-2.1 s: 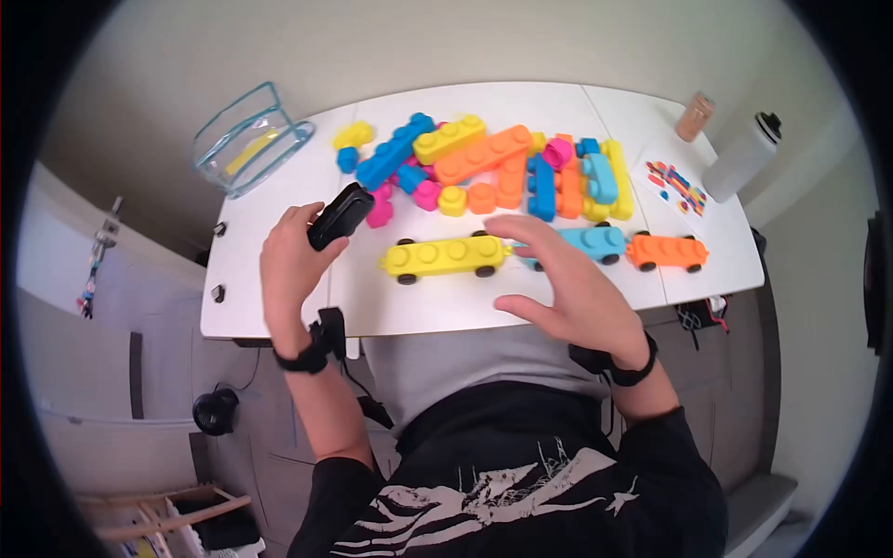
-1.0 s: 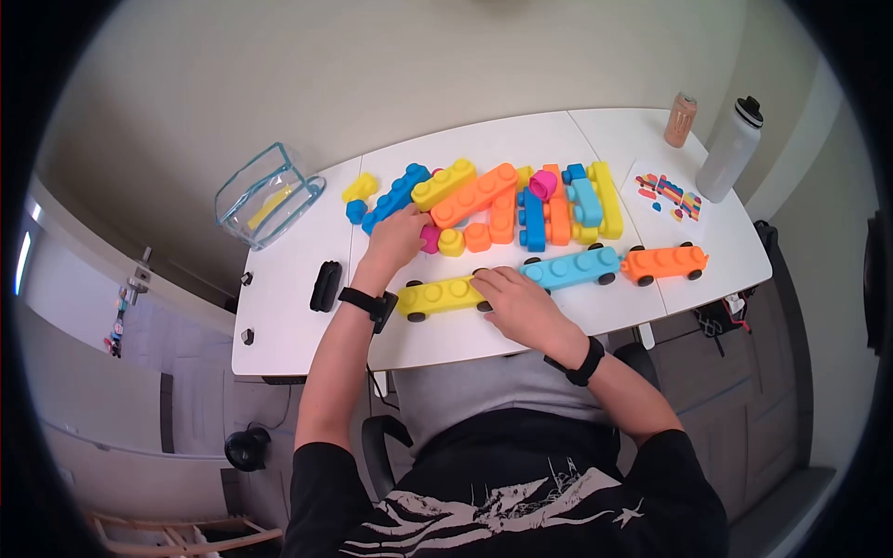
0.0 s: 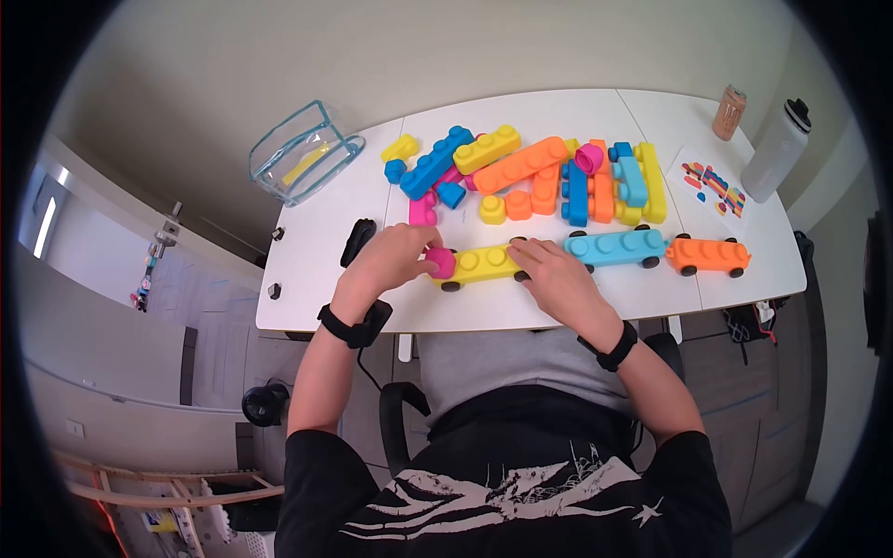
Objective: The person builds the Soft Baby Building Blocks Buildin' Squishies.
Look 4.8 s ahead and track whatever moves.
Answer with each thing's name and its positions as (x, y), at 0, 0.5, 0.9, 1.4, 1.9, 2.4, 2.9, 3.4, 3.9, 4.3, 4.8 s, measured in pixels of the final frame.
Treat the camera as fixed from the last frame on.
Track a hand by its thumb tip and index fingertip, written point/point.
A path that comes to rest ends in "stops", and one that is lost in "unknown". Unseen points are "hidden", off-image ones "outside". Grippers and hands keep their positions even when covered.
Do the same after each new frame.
long dark blue block: (437, 160) (437, 160) (437, 160) (436, 140) stops
pink two-stud block: hidden hidden hidden (445, 172) (432, 173) (432, 180) (450, 199) (486, 230) stops
yellow three-stud block: (487, 148) (487, 148) (487, 148) (487, 148) (487, 148) (487, 148) (487, 148) (490, 148) (450, 142) (468, 154) (468, 154)
left hand: (429, 259)/(432, 243) (434, 261)/(432, 244) (437, 230)/(436, 221) (434, 175)/(428, 168) (427, 176)/(419, 160) (414, 181)/(409, 166) (434, 206)/(429, 193) (476, 169)/(464, 148) (448, 160)/(430, 145) (469, 172)/(468, 159) (460, 165)/(459, 151)

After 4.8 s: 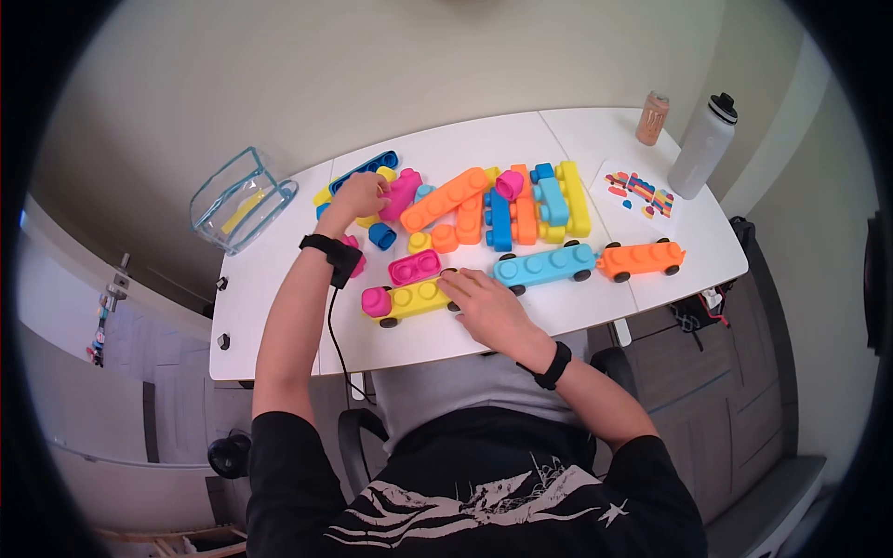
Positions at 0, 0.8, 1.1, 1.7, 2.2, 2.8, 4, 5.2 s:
pink three-stud block: (399, 194) (415, 285) (416, 291) (411, 297) (426, 298) stops
yellow one-stud block: (419, 243) (419, 243) (419, 243) (419, 243) (419, 243) (410, 238) (400, 290) (399, 293)
left hand: (386, 202)/(385, 188) (380, 291)/(394, 270) (386, 296)/(398, 276) (385, 304)/(396, 284) (402, 236)/(411, 227) (398, 239)/(408, 222) (386, 293)/(390, 271) (413, 207)/(401, 201)
right hand: (460, 315)/(441, 278) (463, 284)/(452, 248) (463, 285)/(452, 259) (459, 288)/(447, 267) (464, 288)/(456, 267) stops

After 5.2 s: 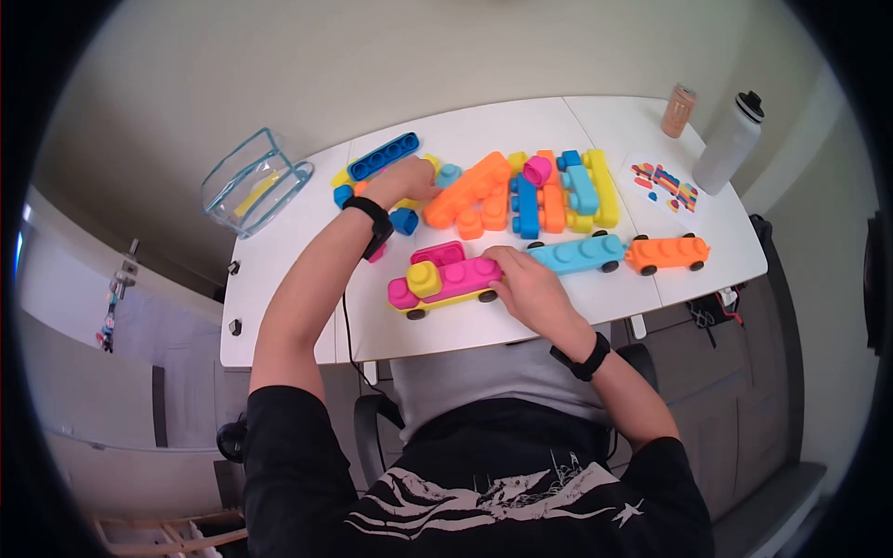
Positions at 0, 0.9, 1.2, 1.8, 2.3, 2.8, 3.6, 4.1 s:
light blue two-stud block: (445, 176) (444, 198) (464, 256) (467, 269) stops
long orange block: (466, 190) (466, 190) (466, 190) (466, 190) (466, 190) (440, 168) (472, 183) (472, 183)
orange one-stud block: hidden hidden hidden hidden hidden (451, 169) (446, 171) (468, 161)
left hand: (437, 191)/(423, 185) (411, 198)/(415, 181) (438, 262)/(443, 242) (438, 277)/(449, 252) (441, 203)/(442, 169) (434, 184)/(417, 158) (441, 166)/(442, 152) (468, 170)/(463, 141)
right hand: (494, 281)/(488, 254) (493, 279)/(498, 235) (493, 280)/(499, 230) (492, 286)/(477, 237) (500, 284)/(483, 240) (500, 285)/(485, 241) (499, 286)/(483, 240) (500, 284)/(490, 236)

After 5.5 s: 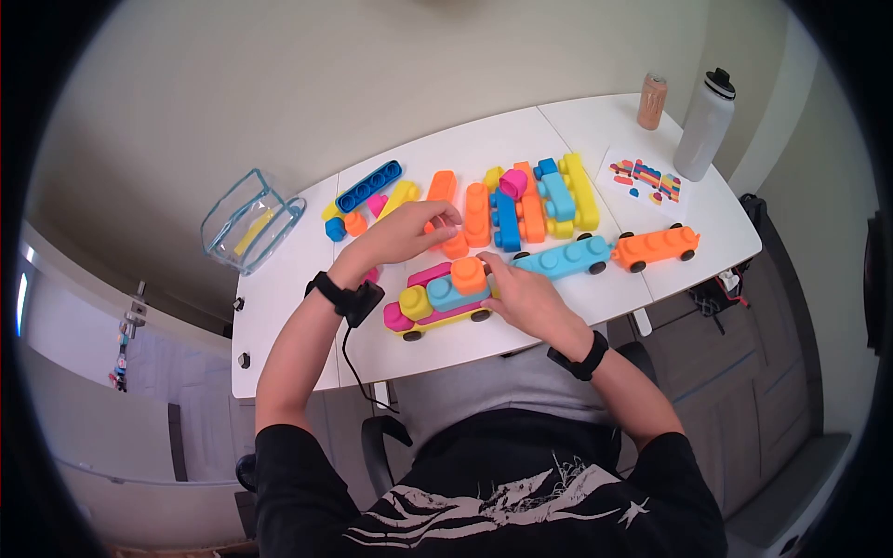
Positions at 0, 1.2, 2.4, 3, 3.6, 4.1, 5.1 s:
yellow wheeled base: (445, 321) (445, 321) (440, 323) (437, 327) (442, 323) (438, 324) (406, 332)
light blue wheeled base: (562, 259) (562, 259) (562, 259) (559, 262) (544, 272) (550, 277) (507, 291)
pink three-stud block: (448, 314) (448, 314) (448, 314) (441, 317) (447, 314) (444, 314) (410, 324)
light blue two-stud block: (455, 293) (455, 293) (455, 293) (453, 304) (456, 302) (453, 303) (418, 314)
orange one-stud block: (467, 275) (467, 275) (467, 275) (459, 279) (460, 278) (458, 278) (419, 293)
orange one-stud block: (453, 244) (434, 279) (431, 287) (427, 288) (430, 286) (427, 285) (386, 298)
left hand: (456, 237)/(458, 222) (421, 282)/(423, 259) (420, 293)/(417, 268) (423, 296)/(420, 257) (426, 305)/(427, 266) (422, 305)/(423, 266) (398, 242)/(420, 241)
right hand: (485, 301)/(483, 254) (485, 300)/(480, 253) (480, 302)/(478, 257) (536, 278)/(518, 245) (528, 289)/(510, 260) (536, 294)/(513, 267) (536, 294)/(517, 268)

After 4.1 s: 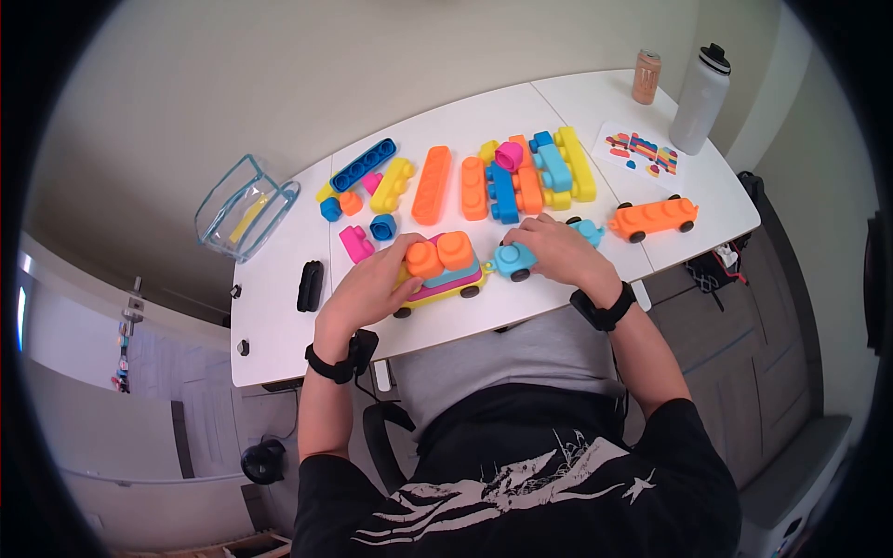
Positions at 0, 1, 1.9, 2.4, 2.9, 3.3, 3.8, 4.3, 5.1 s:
yellow wheeled base: (435, 297) (403, 306) stops
light blue wheeled base: (548, 248) (505, 263) (512, 267) stops
pink three-stud block: (441, 287) (406, 298) stops
light blue two-stud block: (451, 276) (415, 287) stops
long orange block: (431, 184) (431, 184) (468, 165) (511, 216) (503, 253) (502, 253) (502, 251) (499, 255) (507, 251)
orange one-stud block: (455, 250) (415, 263) stops
orange one-stud block: (423, 258) (382, 271) stops
left hand: (419, 279)/(419, 240) (393, 218)/(416, 217) (420, 199)/(397, 176) (400, 253)/(404, 219) (453, 290)/(464, 256) (452, 294)/(459, 255) (452, 294)/(460, 252) (451, 292)/(462, 257) (384, 227)/(372, 206)
right hand: (534, 266)/(510, 239) (535, 266)/(514, 240) (502, 202)/(525, 139) (546, 221)/(539, 182) (535, 257)/(521, 228) (539, 254)/(526, 228) (542, 253)/(528, 224) (545, 257)/(532, 229) (551, 256)/(539, 229)

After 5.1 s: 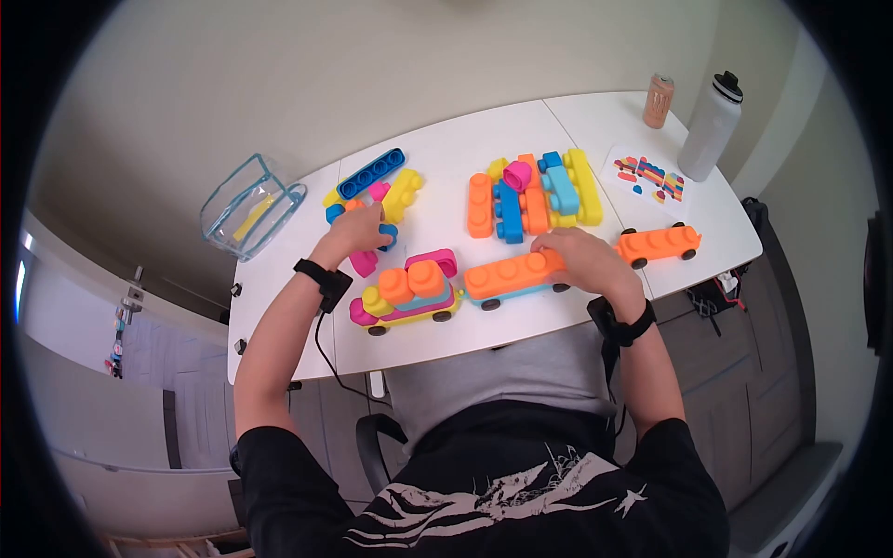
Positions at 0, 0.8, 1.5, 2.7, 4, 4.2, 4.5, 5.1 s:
yellow three-stud block: (400, 195) (400, 195) (400, 195) (400, 195) (413, 179) (474, 214) (514, 245) (517, 261)
dark blue one-stud block: (386, 236) (454, 277) stops
left hand: (387, 238)/(376, 216) (435, 291)/(454, 252) (446, 292)/(460, 264) (381, 229)/(380, 216) (385, 197)/(390, 175) (426, 219)/(446, 196) (458, 245)/(477, 225) (459, 294)/(486, 255)
right hand: (552, 278)/(541, 250) (531, 284)/(516, 254) (533, 283)/(517, 256) (586, 234)/(593, 209) (573, 242)/(571, 216) (546, 237)/(542, 189) (549, 261)/(536, 216) (545, 269)/(533, 234)

